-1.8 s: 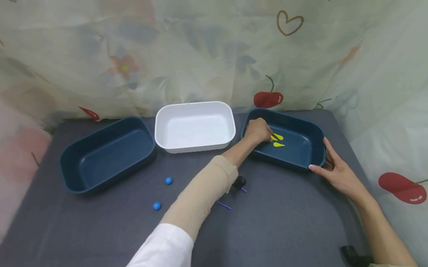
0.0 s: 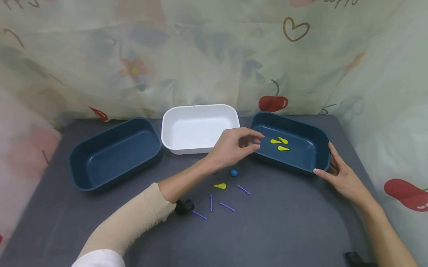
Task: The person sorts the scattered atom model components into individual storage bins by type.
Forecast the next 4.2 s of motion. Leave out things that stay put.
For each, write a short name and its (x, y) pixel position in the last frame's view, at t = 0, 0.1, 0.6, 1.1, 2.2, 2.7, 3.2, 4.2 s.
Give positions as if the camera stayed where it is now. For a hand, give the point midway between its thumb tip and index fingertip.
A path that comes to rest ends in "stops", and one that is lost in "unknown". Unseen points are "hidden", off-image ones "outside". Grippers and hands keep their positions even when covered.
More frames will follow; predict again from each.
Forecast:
yellow teardrop-shaped piece: (221, 186) (221, 186) (221, 186) (221, 186) (221, 185) (221, 187) (223, 182) (244, 157)
left hand: (259, 142) (255, 144) (237, 159) (226, 170) (218, 184) (219, 184) (221, 180) (239, 156)

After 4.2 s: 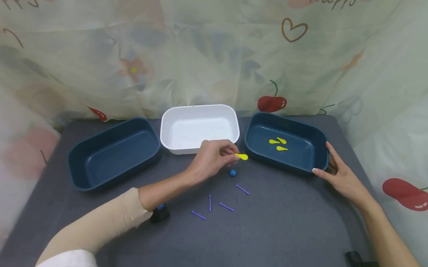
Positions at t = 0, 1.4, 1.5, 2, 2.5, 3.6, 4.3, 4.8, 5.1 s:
yellow teardrop-shaped piece: (243, 156) (269, 139) (271, 139) (286, 145) (286, 149) (282, 155) stops
left hand: (238, 156) (263, 138) (265, 138) (279, 144) (279, 149) (278, 147) (275, 136) (257, 135) (239, 138)
right hand: (317, 154) (317, 154) (317, 154) (317, 154) (317, 154) (317, 154) (318, 153) (319, 139) (295, 134)

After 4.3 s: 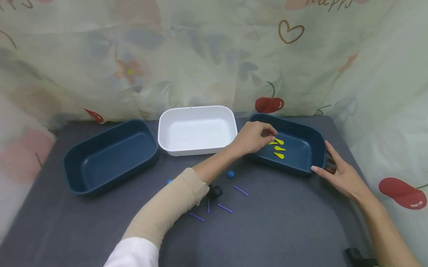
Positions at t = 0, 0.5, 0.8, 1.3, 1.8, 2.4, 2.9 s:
left hand: (273, 137) (254, 136) (237, 139) (208, 148) (192, 166) (189, 185) (193, 204)
right hand: (315, 154) (316, 140) (293, 135) (258, 127) (234, 126) (226, 126) (224, 128)

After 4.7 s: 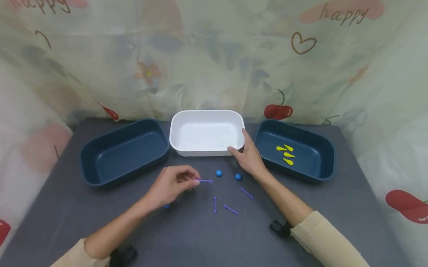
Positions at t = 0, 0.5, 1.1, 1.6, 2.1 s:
purple bond stick: (205, 181) (202, 149) (203, 133) (201, 124) (209, 123)
left hand: (200, 180) (198, 150) (198, 135) (197, 127) (204, 123)

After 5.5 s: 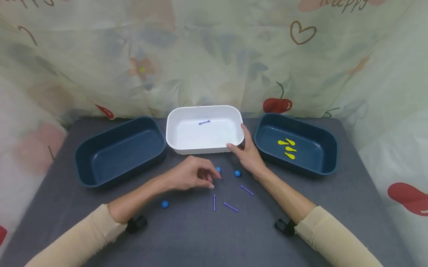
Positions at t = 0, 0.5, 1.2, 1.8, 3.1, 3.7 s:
purple bond stick: (215, 202) (215, 202) (215, 203) (220, 187) (204, 133) (202, 122)
left hand: (216, 181) (216, 192) (216, 195) (216, 185) (200, 134) (198, 124)

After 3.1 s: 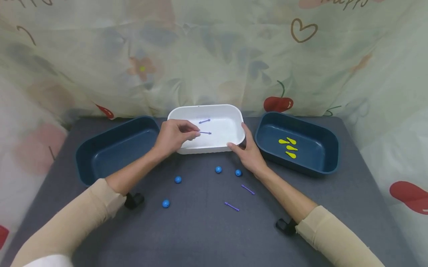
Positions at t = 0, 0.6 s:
purple bond stick: (205, 133) (203, 122)
left hand: (200, 133) (198, 124)

